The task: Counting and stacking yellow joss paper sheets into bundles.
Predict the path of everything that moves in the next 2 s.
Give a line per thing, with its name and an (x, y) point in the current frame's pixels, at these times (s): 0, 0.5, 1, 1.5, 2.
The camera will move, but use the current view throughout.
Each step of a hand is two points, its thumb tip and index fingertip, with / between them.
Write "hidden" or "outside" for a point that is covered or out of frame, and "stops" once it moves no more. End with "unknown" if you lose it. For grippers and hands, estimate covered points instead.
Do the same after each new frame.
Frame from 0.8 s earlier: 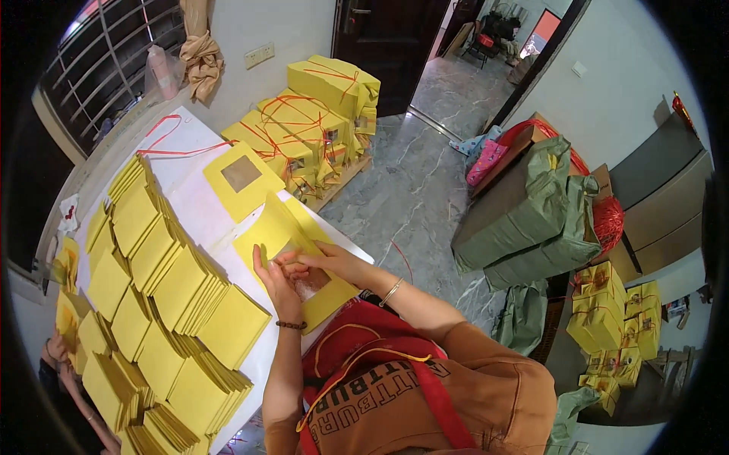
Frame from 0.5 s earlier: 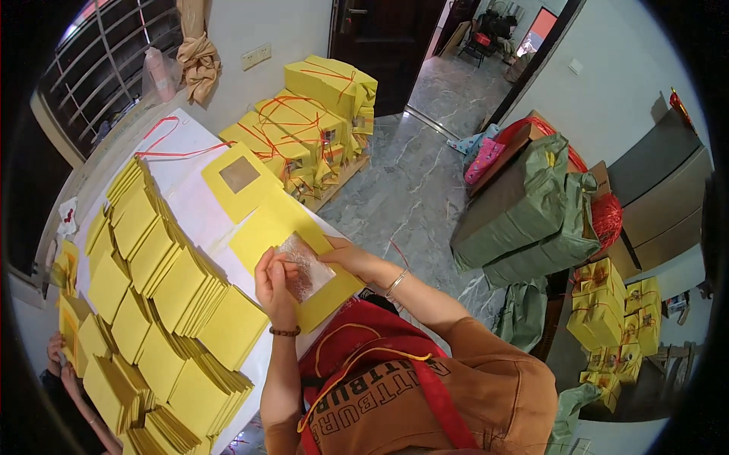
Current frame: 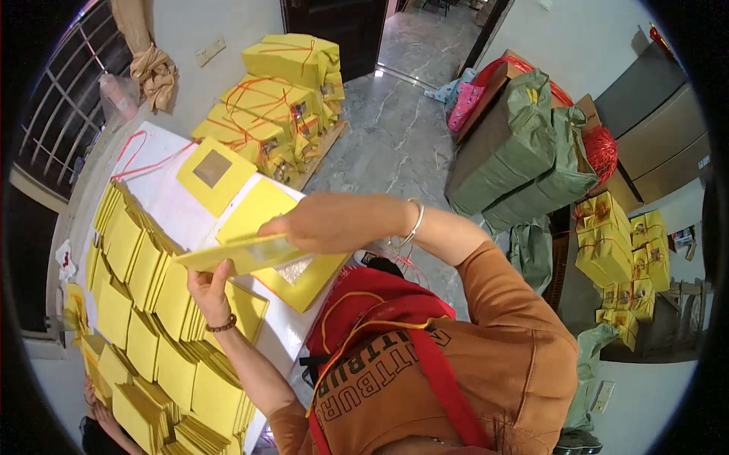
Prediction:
yellow joss paper sheets with silver foil square: (245, 255) (264, 247) (257, 252) (289, 228) (299, 251)
left hand: (226, 261)/(209, 245) (243, 264)/(225, 247) (234, 265)/(221, 250) (262, 284)/(265, 268) (292, 295)/(287, 280)
right hand: (299, 239)/(272, 233) (308, 235)/(290, 216) (284, 230)/(265, 218) (311, 211)/(303, 210) (346, 224)/(332, 212)

